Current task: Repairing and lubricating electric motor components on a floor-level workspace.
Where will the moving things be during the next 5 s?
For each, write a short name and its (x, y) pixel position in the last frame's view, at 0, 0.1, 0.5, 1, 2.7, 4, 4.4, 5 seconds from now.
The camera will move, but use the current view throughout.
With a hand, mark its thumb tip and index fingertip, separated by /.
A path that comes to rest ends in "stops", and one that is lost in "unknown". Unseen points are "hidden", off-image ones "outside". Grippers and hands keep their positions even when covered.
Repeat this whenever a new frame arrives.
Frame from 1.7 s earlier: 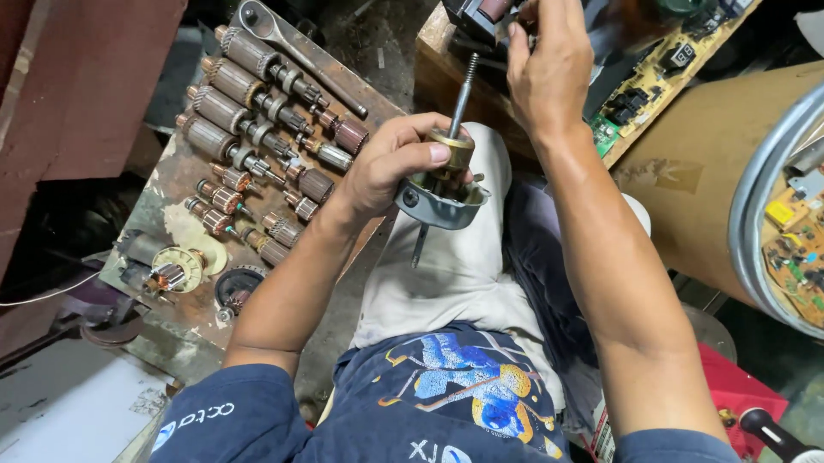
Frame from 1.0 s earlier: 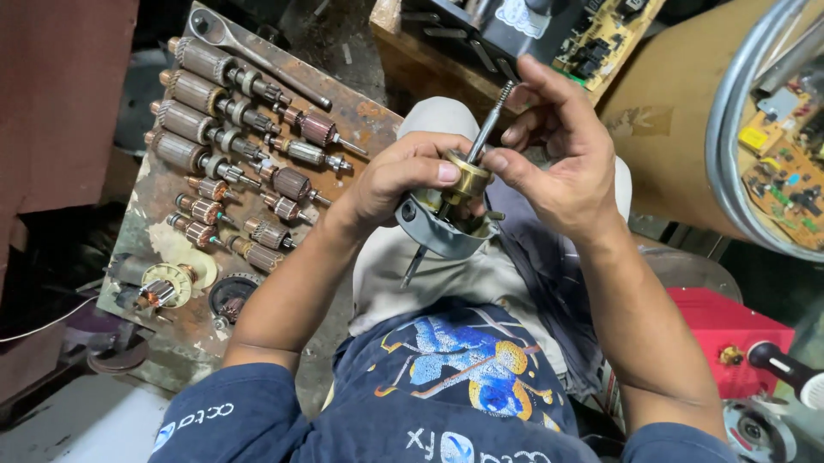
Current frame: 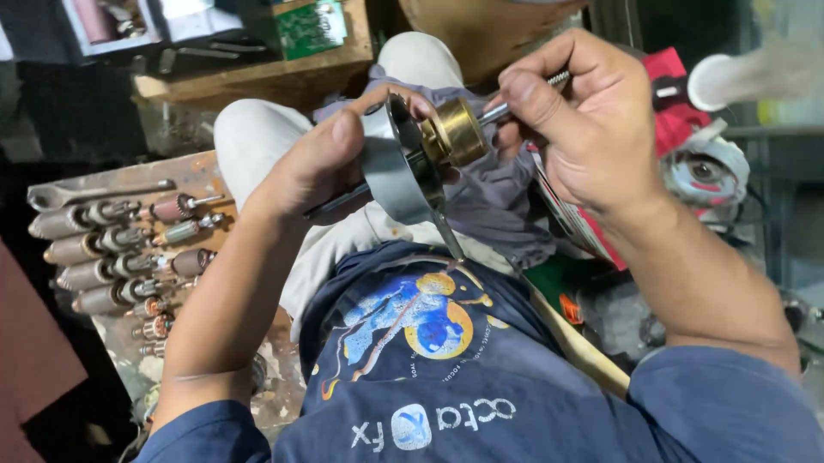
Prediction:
motor shaft assembly with brass rotor and gray housing: (415, 154) (425, 156) (479, 141) (516, 142) (480, 163) (490, 177) stops
round metal motor end cover with bearing: (704, 172) (704, 172) (704, 172) (704, 172) (678, 101) (488, 102) (437, 111) (395, 117)
left hand: (320, 93)/(429, 119) (287, 89)/(450, 114) (459, 215)/(477, 68) (506, 142)/(516, 147) (496, 150)/(466, 168) (455, 173)/(432, 161) (334, 77)/(413, 80) (327, 89)/(385, 92)
right hand: (514, 90)/(519, 87) (542, 83)/(551, 86) (628, 136)/(635, 129) (633, 173)/(620, 133) (719, 77)/(686, 72) (508, 78)/(499, 67) (448, 81)/(439, 66) (365, 105)/(364, 96)

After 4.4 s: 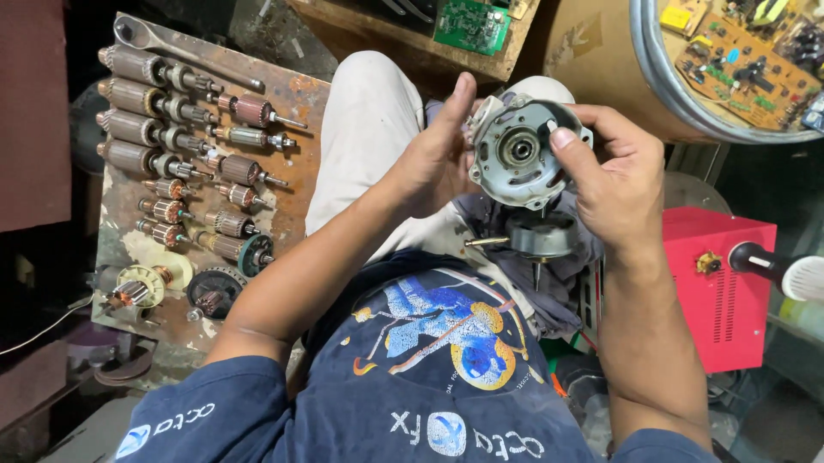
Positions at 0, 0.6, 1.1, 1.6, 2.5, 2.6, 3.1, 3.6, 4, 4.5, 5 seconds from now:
round metal motor end cover with bearing: (523, 150) (475, 136) (468, 129) (459, 129) (426, 96) (422, 95) (360, 73) (362, 64) (392, 78) (418, 90) (424, 94)
brown oil bottle with green nozzle cap: hidden hidden hidden hidden hidden hidden outside outside (485, 76) (518, 112) (513, 116)
left hand: (457, 85)/(519, 113) (439, 91)/(487, 114) (433, 92)/(472, 102) (428, 88)/(468, 99) (371, 65)/(424, 61) (364, 62)/(414, 58) (283, 46)/(368, 39) (286, 42)/(353, 35) (315, 58)/(390, 47) (341, 70)/(417, 59) (353, 69)/(424, 62)
right hand: (562, 139)/(557, 118) (472, 126)/(475, 117) (467, 128)/(472, 118) (469, 109)/(471, 100) (447, 159)/(425, 138) (447, 111)/(432, 91) outside outside (544, 134)/(538, 42) (574, 159)/(570, 63) (573, 162)/(571, 68)

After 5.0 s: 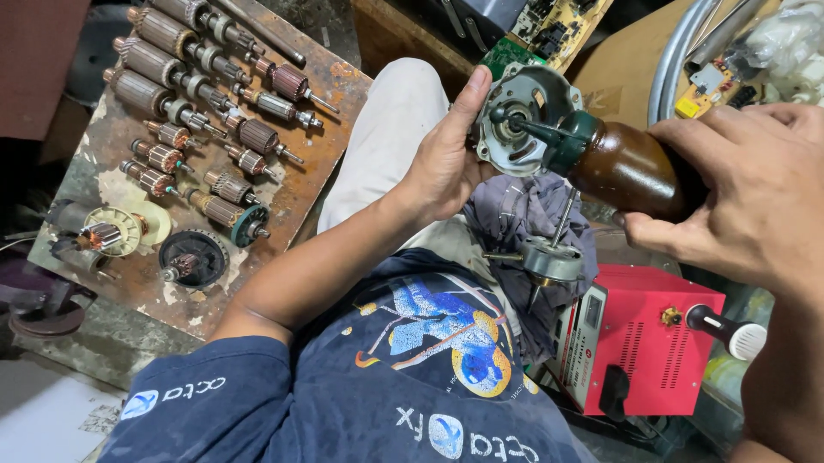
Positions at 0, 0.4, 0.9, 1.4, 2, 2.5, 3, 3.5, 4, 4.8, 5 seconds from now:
round metal motor end cover with bearing: (520, 120) (524, 123) (525, 127) (527, 127) (528, 126) (527, 127) (526, 127) (529, 133) stops
brown oil bottle with green nozzle cap: (621, 163) (622, 164) (622, 164) (621, 165) (621, 172) (622, 174) (624, 174) (629, 172) (631, 170) (626, 181) (623, 179)
left hand: (477, 80)/(521, 92) (479, 83)/(524, 96) (484, 87)/(524, 95) (488, 88)/(529, 99) (485, 85)/(531, 101) (482, 87)/(524, 97) (482, 90)/(520, 94) (485, 94)/(525, 105) (492, 97)/(529, 105) (489, 94)/(528, 101) (489, 95)/(530, 108)

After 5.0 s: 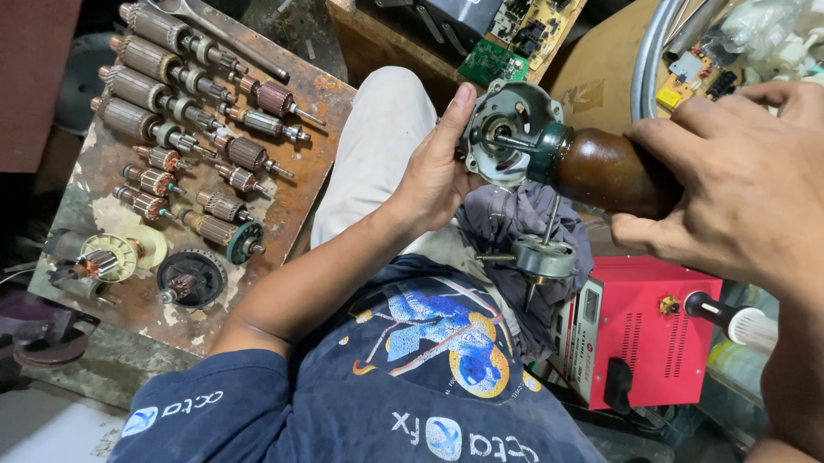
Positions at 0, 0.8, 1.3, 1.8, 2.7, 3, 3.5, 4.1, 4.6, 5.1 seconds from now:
round metal motor end cover with bearing: (509, 132) (509, 133) (510, 133) (510, 134) (511, 134) (510, 134) (476, 95) (439, 89) (447, 94) (466, 107)
brown oil bottle with green nozzle cap: (604, 168) (611, 165) (609, 168) (612, 164) (609, 167) (619, 166) (578, 124) outside outside hidden
left hand: (462, 95)/(507, 104) (462, 95)/(507, 103) (462, 95)/(507, 101) (462, 96)/(510, 103) (464, 97)/(510, 106) (459, 95)/(509, 106) (415, 59)/(477, 65) (381, 56)/(425, 57) (391, 59)/(440, 62) (413, 66)/(465, 75)
right hand: (621, 213)/(638, 135) (627, 208)/(645, 135) (625, 217)/(641, 134) (626, 208)/(645, 130) (624, 215)/(641, 135) (634, 215)/(650, 132) (567, 185)/(576, 111) outside outside (550, 103)/(504, 68)

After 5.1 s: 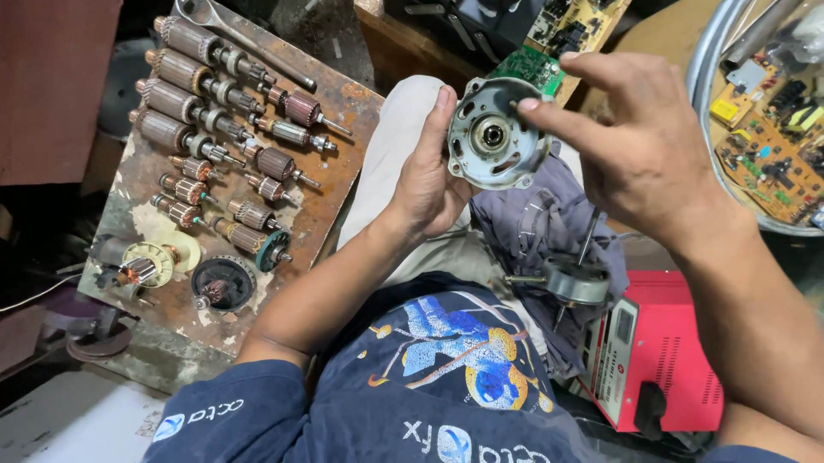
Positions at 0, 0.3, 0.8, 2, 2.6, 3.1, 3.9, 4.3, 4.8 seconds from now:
round metal motor end cover with bearing: (496, 134) (503, 151) (505, 165) (551, 202) (549, 202) (549, 185) (547, 198) (547, 197) (540, 182)
left hand: (441, 97)/(495, 100) (452, 111)/(500, 115) (450, 130)/(503, 134) (500, 225)/(553, 170) (509, 220)/(554, 171) (512, 211)/(547, 150) (508, 244)/(546, 142) (516, 239)/(543, 141) (507, 225)/(530, 129)
right hand: (586, 130)/(536, 98) (560, 205)/(543, 158) (493, 267)/(472, 185) (572, 278)/(582, 177) (541, 299)/(535, 241) (537, 288)/(549, 223) (555, 262)/(580, 238) (547, 234)/(555, 222) (560, 261)/(598, 261)

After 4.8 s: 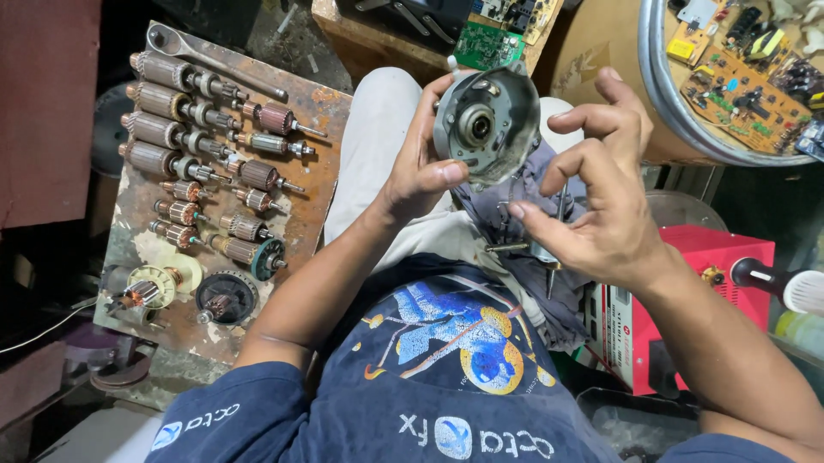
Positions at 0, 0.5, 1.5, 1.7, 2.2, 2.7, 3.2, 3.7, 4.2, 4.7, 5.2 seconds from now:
motor shaft assembly with brass rotor and gray housing: (547, 250) (547, 250) (547, 250) (547, 250) (547, 250) (547, 250) (559, 234) (547, 231) (512, 234) (514, 238) (514, 245)
round metal motor end cover with bearing: (487, 126) (492, 133) (729, 246) (706, 282) (703, 307) (710, 315) (736, 322) (692, 317) (710, 234) (656, 244) (645, 264)
left hand: (459, 173)/(471, 77) (465, 175)/(475, 78) (577, 178)/(608, 169) (587, 201)/(616, 182) (615, 235)/(626, 213) (588, 241)/(607, 212) (561, 261)/(593, 219) (524, 254)/(579, 214) (498, 254)/(552, 228) (524, 241)/(542, 230) (500, 236)/(531, 223)
right hand: (517, 200)/(553, 191) (548, 175)/(544, 166) (688, 290)/(798, 206) (668, 312)/(753, 253) (657, 318)/(757, 297) (670, 332)/(765, 305) (689, 323)/(799, 318) (661, 347)/(731, 290) (673, 276)/(770, 194) (631, 284)/(691, 203) (619, 285)/(679, 242)

